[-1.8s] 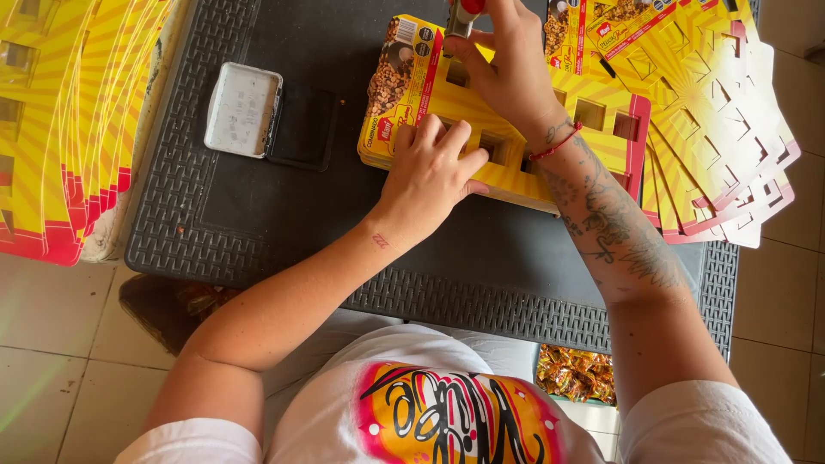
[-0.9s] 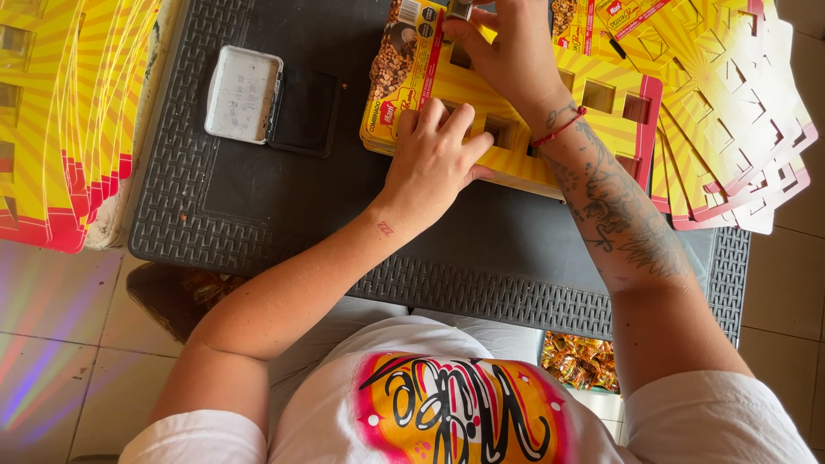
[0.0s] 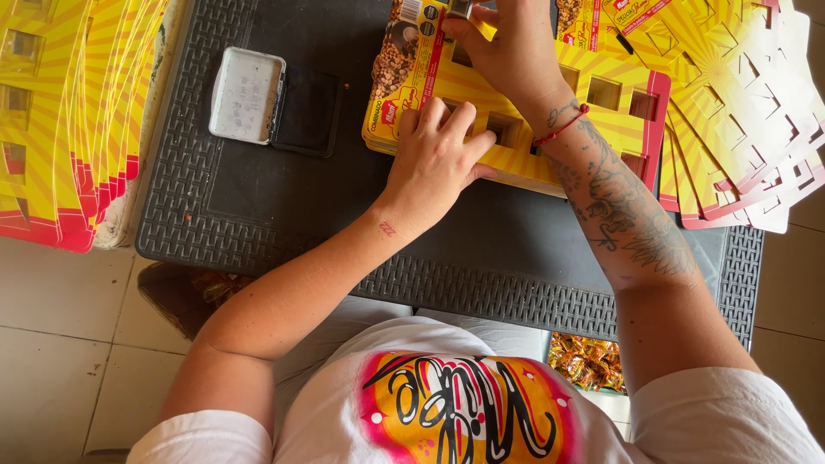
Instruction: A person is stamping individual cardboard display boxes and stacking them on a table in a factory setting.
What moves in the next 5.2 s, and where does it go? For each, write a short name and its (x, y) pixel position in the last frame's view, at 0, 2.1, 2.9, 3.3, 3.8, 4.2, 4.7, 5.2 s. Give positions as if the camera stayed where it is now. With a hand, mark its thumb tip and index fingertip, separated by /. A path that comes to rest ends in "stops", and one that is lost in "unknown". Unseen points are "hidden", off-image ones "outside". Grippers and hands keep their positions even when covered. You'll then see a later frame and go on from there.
red-handled stamp: (460, 8) hidden outside (308, 66) (308, 104) (384, 51) outside outside
yellow cardboard display sheet: (518, 98) (621, 57) (735, 50) stops
left hand: (492, 171)/(481, 142) (558, 110)/(544, 89) (494, 185)/(516, 134) (328, 156)/(232, 76) (329, 151)/(223, 53) (404, 172)/(388, 107) (493, 172)/(482, 150) (493, 176)/(485, 152)

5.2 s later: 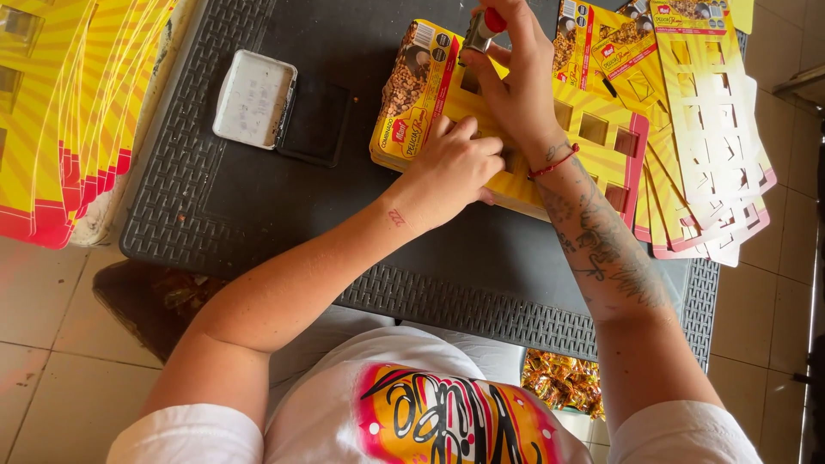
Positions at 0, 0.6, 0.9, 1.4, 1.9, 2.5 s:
right hand: (465, 47)/(481, 8) (462, 47)/(472, 12) (462, 47)/(480, 16) (461, 48)/(477, 15) (461, 46)/(477, 18) (461, 45)/(472, 24)

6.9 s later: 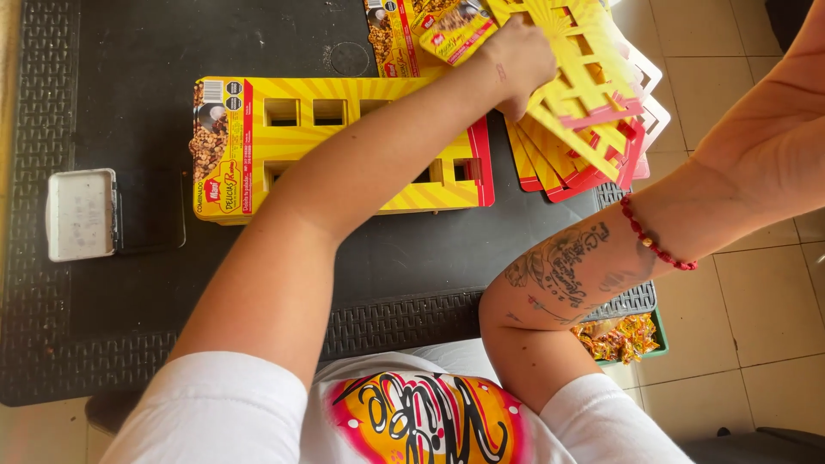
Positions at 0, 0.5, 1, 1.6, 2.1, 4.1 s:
red-handled stamp: hidden hidden (232, 92) (132, 200) hidden hidden
yellow cardboard display sheet: (548, 80) (498, 72) (533, 51) stops
yellow cardboard display sheet: (338, 139) (338, 139) (337, 139) (362, 142) (342, 138) (342, 138)
left hand: (518, 107)/(525, 81) (407, 78)/(414, 74) (375, 209)/(330, 163) (330, 192)/(341, 176) (358, 200)/(341, 177) (328, 197)/(340, 189)

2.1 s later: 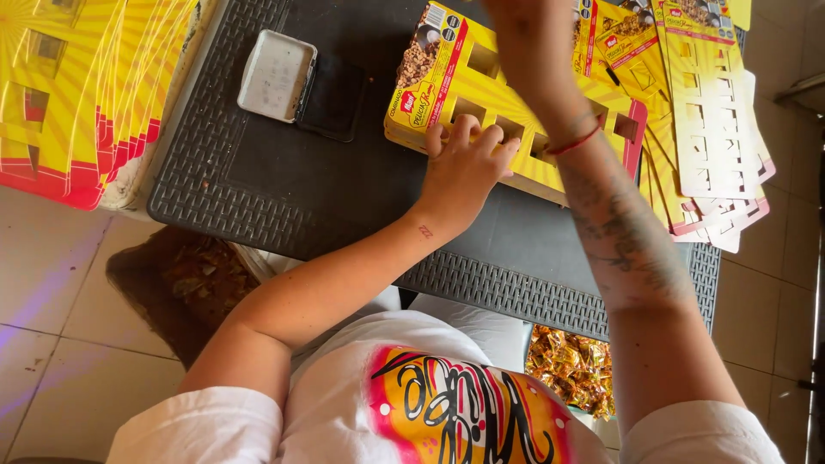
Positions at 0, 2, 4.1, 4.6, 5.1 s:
yellow cardboard display sheet: (518, 106) (518, 106) (580, 71) (664, 90) (667, 94)
left hand: (508, 169)/(512, 142) (495, 155)/(511, 151) (559, 110)/(562, 87) (645, 94)/(671, 63) (385, 121)/(340, 14)

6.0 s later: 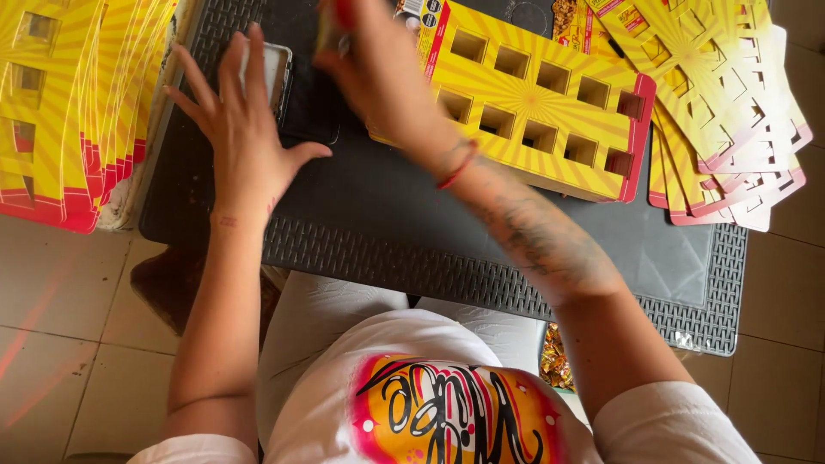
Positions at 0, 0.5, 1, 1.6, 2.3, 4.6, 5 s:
red-handled stamp: (336, 26) outside outside outside outside hidden (494, 21)
left hand: (340, 149)/(250, 31) (476, 134)/(471, 129) (486, 157)/(474, 129) (486, 156)/(474, 130) (484, 156)/(474, 130) (609, 157)/(620, 131) (339, 133)/(246, 44)
right hand: (323, 63)/(337, 3) outside (450, 10)/outside (451, 11)/outside (447, 13)/outside unknown

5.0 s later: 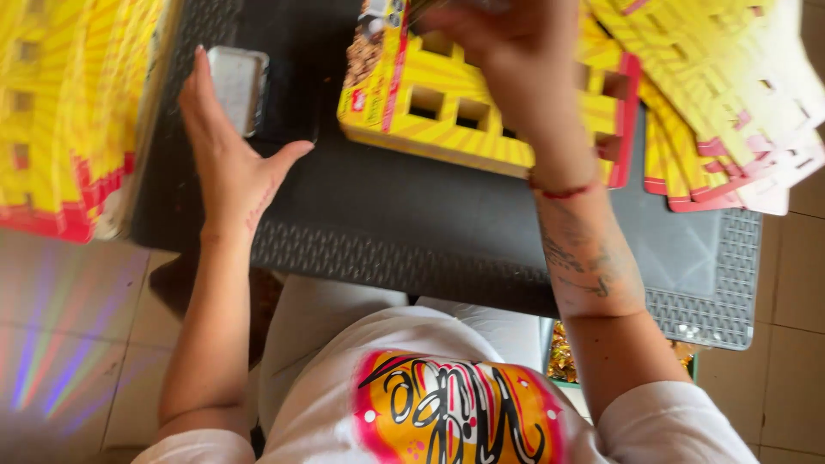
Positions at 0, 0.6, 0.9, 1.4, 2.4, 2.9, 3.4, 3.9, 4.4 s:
red-handled stamp: (445, 10) (267, 89) (267, 80) outside hidden hidden hidden hidden hidden
left hand: (313, 135)/(205, 52) (324, 135)/(224, 54) (321, 137)/(222, 64) (463, 177)/(455, 126) (439, 127)/(439, 133) stops
right hand: (382, 41)/(397, 17) (290, 107)/(269, 81) (283, 101)/(254, 53) outside outside outside (417, 1)/outside stops

